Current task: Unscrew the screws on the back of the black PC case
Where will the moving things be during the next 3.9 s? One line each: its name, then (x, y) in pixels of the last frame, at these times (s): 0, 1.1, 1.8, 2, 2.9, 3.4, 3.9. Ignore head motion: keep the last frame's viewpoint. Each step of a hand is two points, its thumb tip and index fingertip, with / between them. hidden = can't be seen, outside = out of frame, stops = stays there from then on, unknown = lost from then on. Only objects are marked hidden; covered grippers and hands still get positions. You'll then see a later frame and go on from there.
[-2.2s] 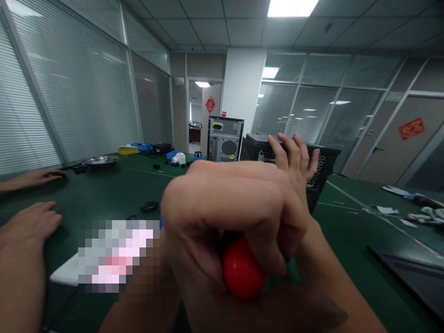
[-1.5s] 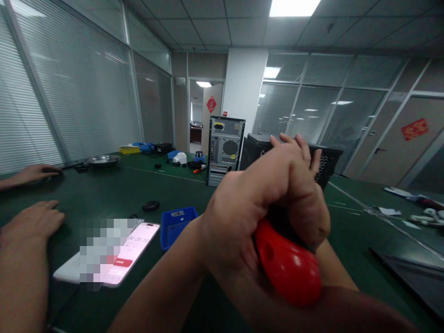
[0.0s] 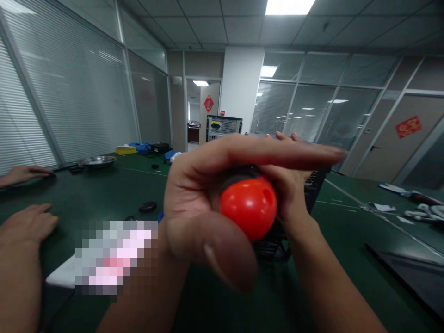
red and black screwdriver: hidden (234, 214) (233, 209) (269, 242) (268, 263) hidden (290, 263)

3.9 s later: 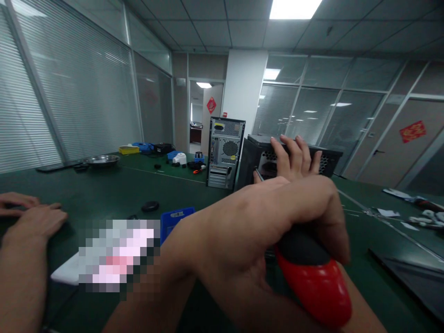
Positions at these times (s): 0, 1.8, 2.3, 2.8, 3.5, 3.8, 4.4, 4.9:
red and black screwdriver: (304, 261) (300, 246) hidden (273, 238) (261, 233) (244, 234) (250, 239) (240, 185)
right hand: (267, 167)/(274, 141) (268, 169)/(273, 141) (261, 173)/(275, 143) (269, 167)/(273, 141) (267, 170)/(273, 142) (266, 171)/(275, 141) (265, 169)/(273, 142) (261, 174)/(274, 143)

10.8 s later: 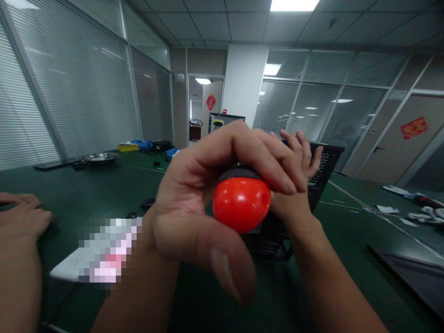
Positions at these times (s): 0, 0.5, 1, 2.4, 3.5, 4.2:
right hand: (261, 168)/(272, 138) (261, 168)/(270, 138) (262, 167)/(272, 137) (260, 169)/(271, 137) (256, 168)/(259, 142) (248, 202)/(258, 147)

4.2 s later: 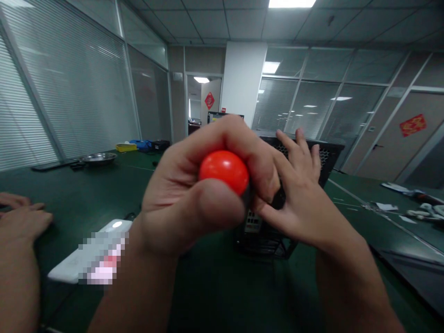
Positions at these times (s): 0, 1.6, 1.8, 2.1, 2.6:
red and black screwdriver: hidden (368, 213) (356, 213) (341, 216) hidden
right hand: (248, 200)/(258, 144) (326, 185)/(317, 176) (337, 192)/(319, 183) (320, 181)/(313, 188) unknown

